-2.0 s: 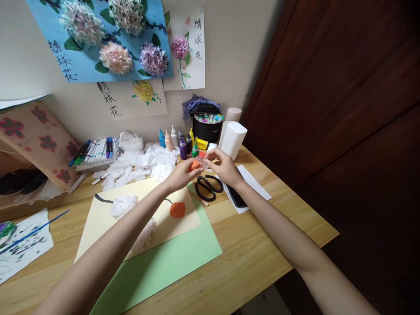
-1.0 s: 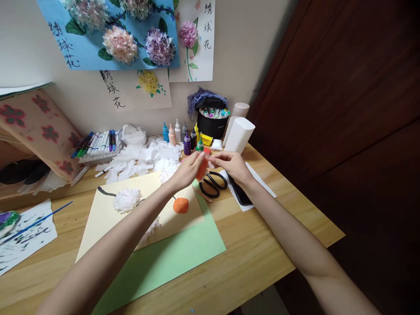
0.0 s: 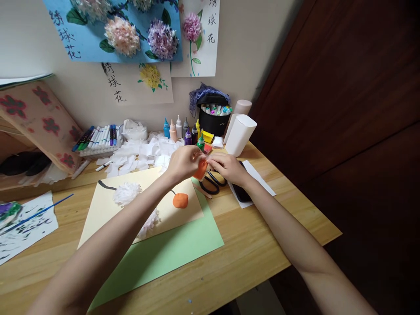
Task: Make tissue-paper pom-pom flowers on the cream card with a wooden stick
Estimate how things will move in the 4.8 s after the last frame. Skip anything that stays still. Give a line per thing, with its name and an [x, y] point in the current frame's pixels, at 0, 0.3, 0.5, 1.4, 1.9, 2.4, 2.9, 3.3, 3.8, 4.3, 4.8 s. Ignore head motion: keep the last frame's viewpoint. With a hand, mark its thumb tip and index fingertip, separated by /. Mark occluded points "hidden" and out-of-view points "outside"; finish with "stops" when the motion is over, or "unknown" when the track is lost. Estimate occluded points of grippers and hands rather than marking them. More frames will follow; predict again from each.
orange clay in clear plastic bag: [201, 169] [199, 174] [202, 175] [211, 157] stops
left hand: [203, 156]/[202, 159] [203, 163]/[200, 166] [200, 159]/[198, 163] [197, 235]/[185, 200] [177, 224]/[178, 205] [170, 227]/[176, 204] [167, 225]/[173, 199] [167, 224]/[170, 198] [168, 222]/[172, 197] [168, 223]/[173, 197] [168, 223]/[175, 200]
right hand: [208, 161]/[213, 171] [206, 166]/[207, 174] [206, 163]/[211, 173] [190, 205]/[183, 202] [183, 209]/[178, 197] [187, 208]/[179, 197] [184, 218]/[176, 200] [182, 218]/[174, 200] [184, 225]/[173, 206] [187, 218]/[179, 205] [192, 211]/[182, 200]

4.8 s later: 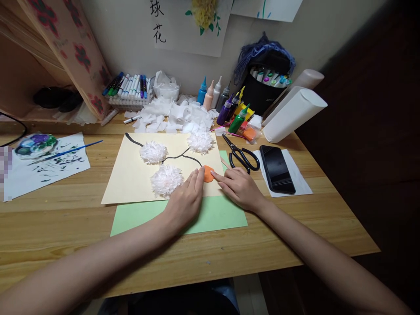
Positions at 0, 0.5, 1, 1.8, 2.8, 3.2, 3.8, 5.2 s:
right hand: [220, 184]/[210, 171] [219, 183]/[209, 171] [218, 190]/[209, 178] [217, 193]/[206, 178] [218, 184]/[211, 168] [215, 182]/[209, 168] [211, 188]/[204, 169] [211, 197]/[199, 180]

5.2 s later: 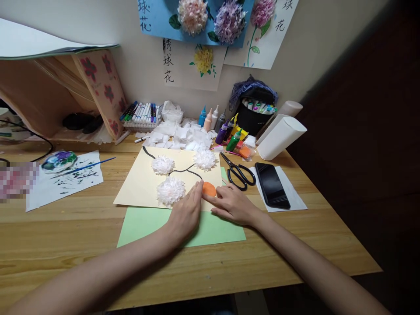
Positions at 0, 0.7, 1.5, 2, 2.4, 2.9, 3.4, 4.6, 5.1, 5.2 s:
cream card with pom-pom flowers: [171, 178] [171, 178] [179, 184] [155, 193] stops
orange clay disc: [209, 190] [206, 190] [207, 191] [188, 201] stops
wooden stick: [224, 180] [224, 180] [224, 180] [217, 173] [215, 171] [223, 168] [223, 162] [212, 186] [217, 184] [231, 180]
white tissue square: hidden hidden hidden hidden hidden hidden [173, 143] [196, 187] [192, 192] [191, 191]
left hand: [194, 202]/[202, 182] [195, 200]/[200, 178] [138, 175]/[131, 169] [106, 187]/[104, 182] [156, 146]/[158, 148] [171, 145]/[171, 146] [171, 147]/[171, 147] [192, 186]/[195, 179] [186, 191]/[190, 185] [185, 190]/[190, 184]
right hand: [211, 210]/[200, 194] [207, 201]/[203, 183] [218, 191]/[216, 175] [223, 175]/[224, 173] [221, 174]/[222, 174] [224, 166]/[223, 170] [222, 165]/[224, 168] [198, 187]/[203, 184] [208, 183]/[208, 177] [219, 176]/[213, 183]

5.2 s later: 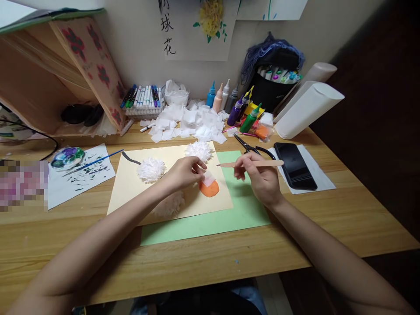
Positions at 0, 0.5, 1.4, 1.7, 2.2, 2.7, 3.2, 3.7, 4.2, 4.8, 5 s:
wooden stick: [251, 164] [230, 177] [231, 173] [230, 174] [231, 169] [235, 167] [230, 172] [228, 176] [229, 173] [230, 171] [236, 176]
right hand: [242, 160]/[234, 169] [224, 173]/[217, 185] [225, 171]/[219, 182] [224, 172]/[218, 182] [225, 164]/[221, 175] [230, 162]/[224, 173] [224, 169]/[220, 179] [225, 175]/[220, 186] [223, 170]/[218, 182] [223, 169]/[218, 178] [227, 176]/[221, 181]

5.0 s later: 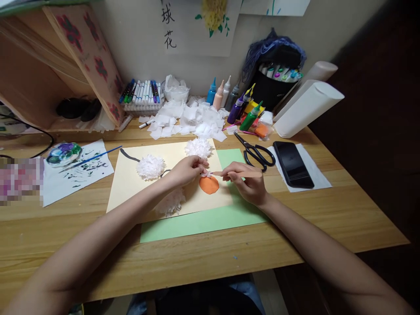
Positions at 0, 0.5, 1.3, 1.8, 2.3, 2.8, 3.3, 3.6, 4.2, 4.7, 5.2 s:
wooden stick: [236, 174] [228, 140] [240, 155] [243, 159] [243, 158] [252, 150] [243, 158] [243, 152] [242, 164] [230, 181] [227, 176]
white tissue square: hidden hidden [216, 163] [217, 164] [216, 163] [210, 183] [201, 185] [200, 186] [203, 185] [206, 182] [204, 178]
white tissue square: hidden hidden hidden hidden [225, 164] [237, 155] [234, 164] [235, 165] hidden hidden hidden
left hand: [203, 170]/[209, 167] [202, 169]/[207, 166] [210, 159]/[209, 160] [210, 161]/[209, 164] [208, 167]/[209, 159] [208, 182]/[216, 178] [191, 181]/[199, 174] [195, 179]/[199, 175] [197, 179]/[206, 177] [206, 174]/[210, 168] [196, 166]/[202, 168]
right hand: [228, 174]/[221, 179] [222, 141]/[220, 140] [223, 162]/[227, 159] [227, 161]/[229, 160] [227, 161]/[229, 160] [243, 149]/[239, 146] [238, 156]/[231, 158] [235, 157]/[231, 148] [245, 155]/[236, 167] [228, 178]/[220, 186] [224, 173]/[220, 183]

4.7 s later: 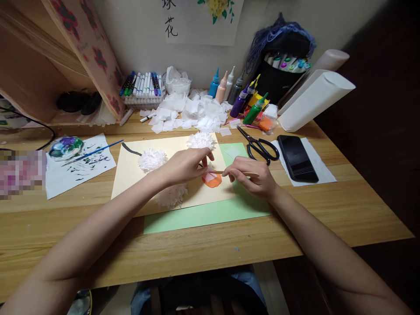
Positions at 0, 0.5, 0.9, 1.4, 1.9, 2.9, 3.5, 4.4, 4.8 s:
wooden stick: [234, 173] [231, 169] [234, 166] [232, 160] [234, 170] [231, 167] [230, 167] [252, 142] [242, 146]
left hand: [208, 167]/[212, 161] [198, 159]/[204, 162] [197, 162]/[204, 164] [204, 166]/[201, 168] [202, 165]/[201, 167] [205, 166]/[201, 168] [205, 165]/[201, 168] [205, 158]/[197, 166] [204, 154]/[200, 163]
right hand: [231, 170]/[223, 179] [227, 165]/[222, 175] [229, 160]/[222, 168] [232, 155]/[226, 168] [235, 168]/[224, 172] [231, 165]/[222, 171] [229, 164]/[221, 172] [244, 147]/[244, 144] [237, 155]/[238, 153]

